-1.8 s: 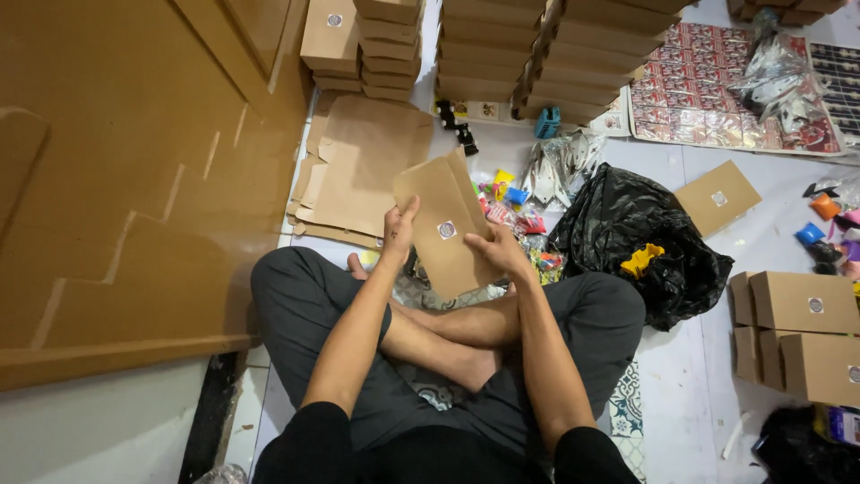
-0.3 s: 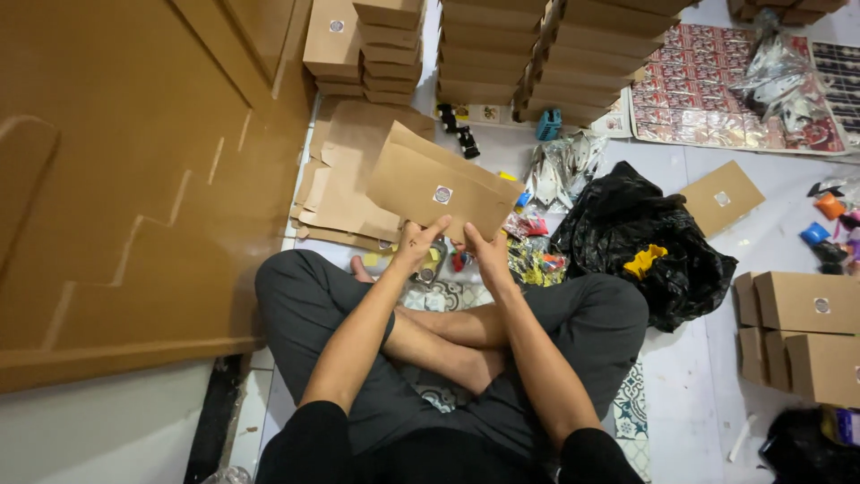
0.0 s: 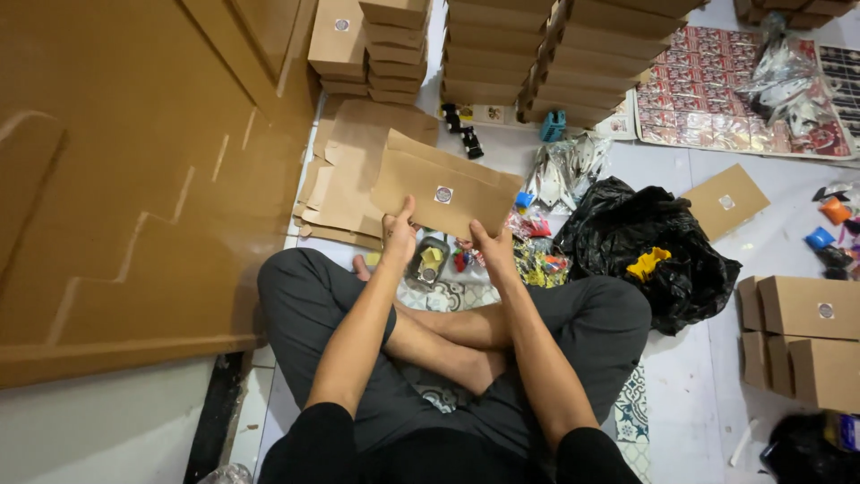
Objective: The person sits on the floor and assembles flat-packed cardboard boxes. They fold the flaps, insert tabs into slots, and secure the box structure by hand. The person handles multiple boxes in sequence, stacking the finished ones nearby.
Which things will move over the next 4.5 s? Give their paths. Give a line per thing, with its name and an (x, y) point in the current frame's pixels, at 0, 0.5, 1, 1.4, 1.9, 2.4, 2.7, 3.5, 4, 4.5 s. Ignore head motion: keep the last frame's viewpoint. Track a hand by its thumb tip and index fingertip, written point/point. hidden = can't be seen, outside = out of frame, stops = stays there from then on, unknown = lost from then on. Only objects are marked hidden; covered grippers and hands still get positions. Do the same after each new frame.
brown cardboard box with round sticker: (445, 188) (449, 187) (444, 210) (454, 223) (453, 223) (464, 212) (460, 216) (462, 208) stops
left hand: (415, 192)/(411, 203) (437, 203)/(428, 201) (431, 199)/(427, 199) (447, 206)/(442, 216) (444, 205)/(436, 213) (453, 217)/(445, 213) (450, 209)/(443, 207) (434, 216)/(439, 208) (430, 215)/(431, 206) (461, 223)/(426, 191)
right hand: (472, 218)/(474, 216) (484, 214)/(490, 209) (499, 209)/(505, 196) (488, 214)/(486, 205) (472, 224)/(480, 210) (480, 216)/(489, 203) (476, 219)/(482, 206) (492, 215)/(515, 195) (484, 217)/(495, 198) (476, 218)/(478, 203)

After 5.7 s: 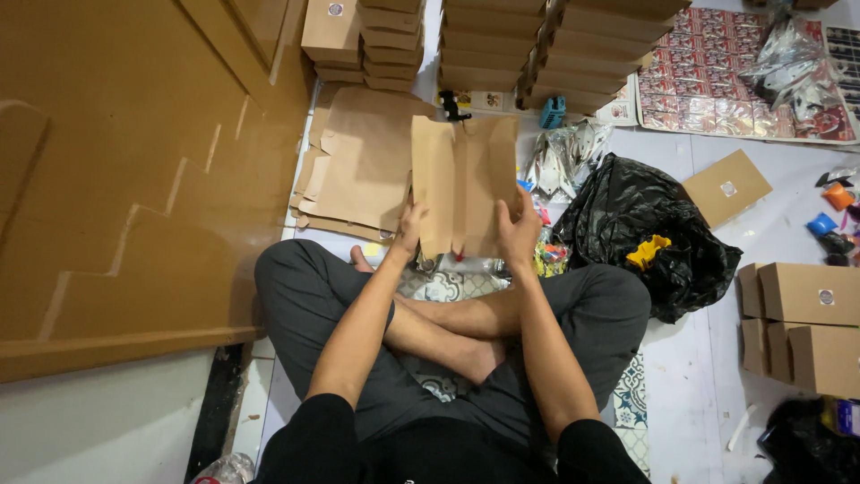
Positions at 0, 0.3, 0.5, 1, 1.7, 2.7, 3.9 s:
brown cardboard box with round sticker: (464, 187) (449, 191) (452, 192) (455, 193) (472, 212) (447, 185) (461, 194)
left hand: (435, 195)/(430, 190) (436, 211)/(411, 168) (438, 211)/(431, 174) (450, 203)/(437, 187) (462, 218)/(435, 163) (445, 201)/(402, 159) (445, 204)/(435, 183)
right hand: (497, 201)/(509, 180) (475, 218)/(481, 180) (469, 208)/(471, 183) (471, 203)/(481, 191) (496, 195)/(489, 202) (477, 209)/(475, 215) (460, 225)/(492, 180)

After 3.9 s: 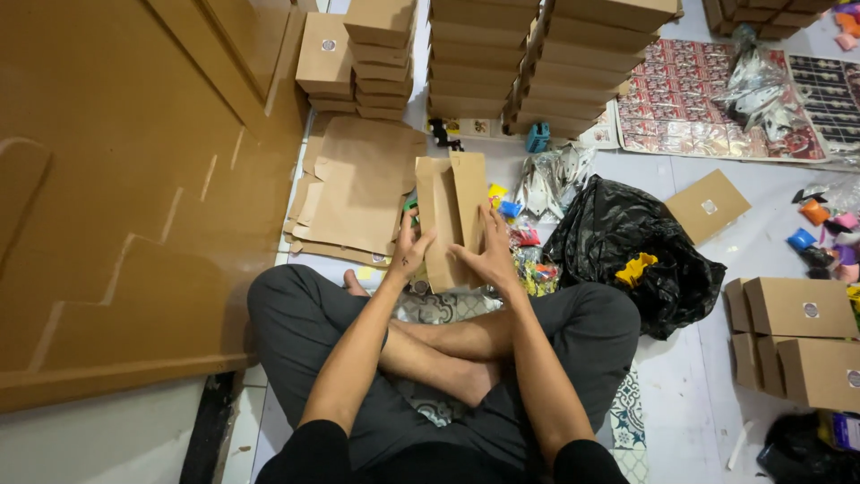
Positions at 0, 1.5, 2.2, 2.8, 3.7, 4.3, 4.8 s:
brown cardboard box with round sticker: (451, 219) (436, 289) (450, 287) (448, 293) (446, 293) (447, 277) (452, 277)
left hand: (437, 229)/(426, 209) (427, 205)/(428, 202) (418, 215)/(411, 212) (421, 221)/(415, 213) (415, 216)/(414, 219) (389, 208)/(389, 209) (415, 211)/(413, 202)
right hand: (451, 249)/(480, 205) (503, 220)/(476, 223) (500, 218)/(504, 224) (489, 226)/(493, 222) (490, 221)/(488, 221) (506, 210)/(486, 218) (488, 225)/(489, 226)

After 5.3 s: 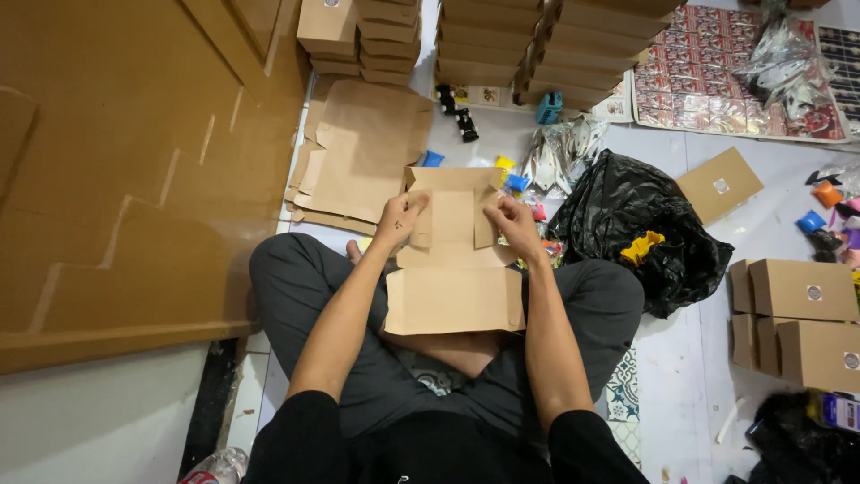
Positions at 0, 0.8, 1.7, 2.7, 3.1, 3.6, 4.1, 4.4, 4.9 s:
brown cardboard box with round sticker: (454, 255) (452, 255) (455, 219) (459, 201) (464, 192) (454, 177) (446, 194) (461, 182) (451, 167)
left hand: (427, 195)/(422, 208) (424, 194)/(428, 201) (419, 180)/(430, 183) (421, 191)/(423, 182) (422, 197)/(419, 186) (400, 183)/(405, 168) (413, 187)/(410, 189) (433, 186)/(416, 178) (413, 185)/(397, 187)
right hand: (487, 205)/(490, 211) (492, 199)/(492, 210) (495, 202)/(498, 200) (498, 200)/(498, 199) (505, 192)/(505, 188) (500, 200)/(494, 199) (492, 205)/(488, 205) (498, 196)/(495, 193) (492, 203)/(508, 195)

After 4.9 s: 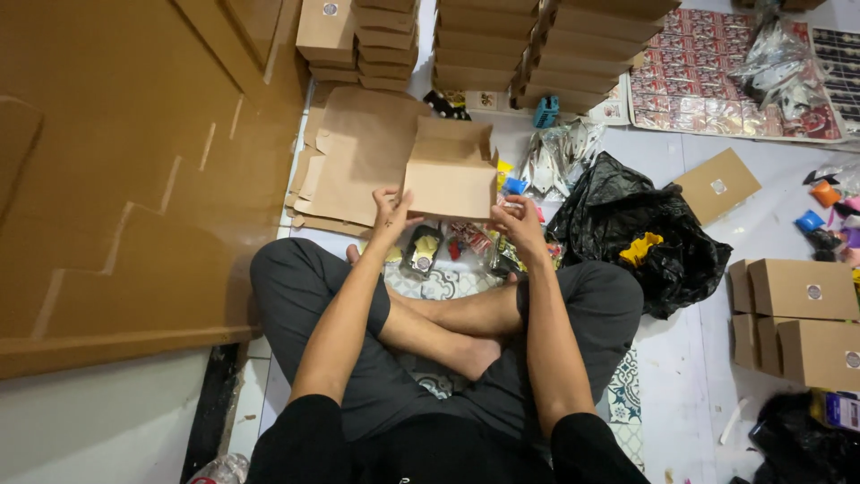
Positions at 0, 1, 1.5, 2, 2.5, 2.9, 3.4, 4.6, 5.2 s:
brown cardboard box with round sticker: (450, 169) (460, 162) (459, 163) (460, 163) (453, 173) (449, 200) (467, 174) (444, 172) (437, 170)
left hand: (413, 188)/(397, 190) (422, 192)/(418, 192) (429, 200)/(427, 197) (425, 199)/(421, 199) (409, 186)/(391, 181) (391, 178)/(390, 171) (425, 203)/(414, 178) (481, 239)/(472, 226) (457, 222)/(453, 219)
right hand: (491, 205)/(507, 197) (512, 195)/(533, 192) (506, 196)/(519, 191) (507, 194)/(507, 195) (494, 219)/(504, 186) (517, 218)/(510, 187) (529, 192)/(529, 184) (481, 209)/(489, 202) (458, 220)/(466, 209)

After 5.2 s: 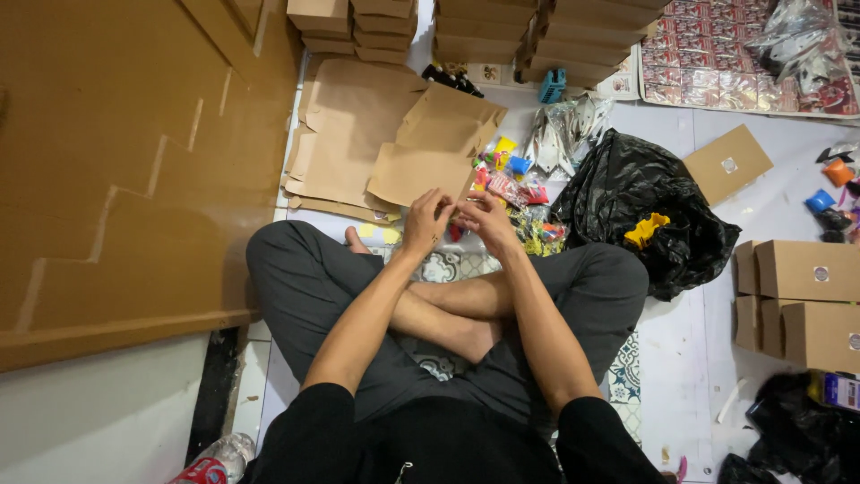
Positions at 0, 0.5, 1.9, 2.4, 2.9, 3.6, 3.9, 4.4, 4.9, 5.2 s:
brown cardboard box with round sticker: (434, 149) (437, 145) (437, 143) (438, 146) (451, 153) (454, 155) (450, 152) (462, 158) (477, 154) (480, 157)
left hand: (455, 205)/(451, 202) (460, 204)/(461, 191) (456, 205)/(459, 203) (455, 207)/(459, 201) (483, 204)/(484, 193) (489, 201)/(487, 197) (487, 207)/(481, 207) (467, 196)/(462, 185) (435, 200)/(428, 182) (435, 201)/(437, 190)
right hand: (456, 202)/(465, 190) (465, 200)/(472, 189) (460, 201)/(471, 196) (461, 203)/(467, 198) (486, 197)/(490, 192) (486, 200)/(494, 196) (489, 198)/(489, 199) (512, 185)/(514, 176) (489, 195)/(496, 182) (437, 225)/(432, 216)

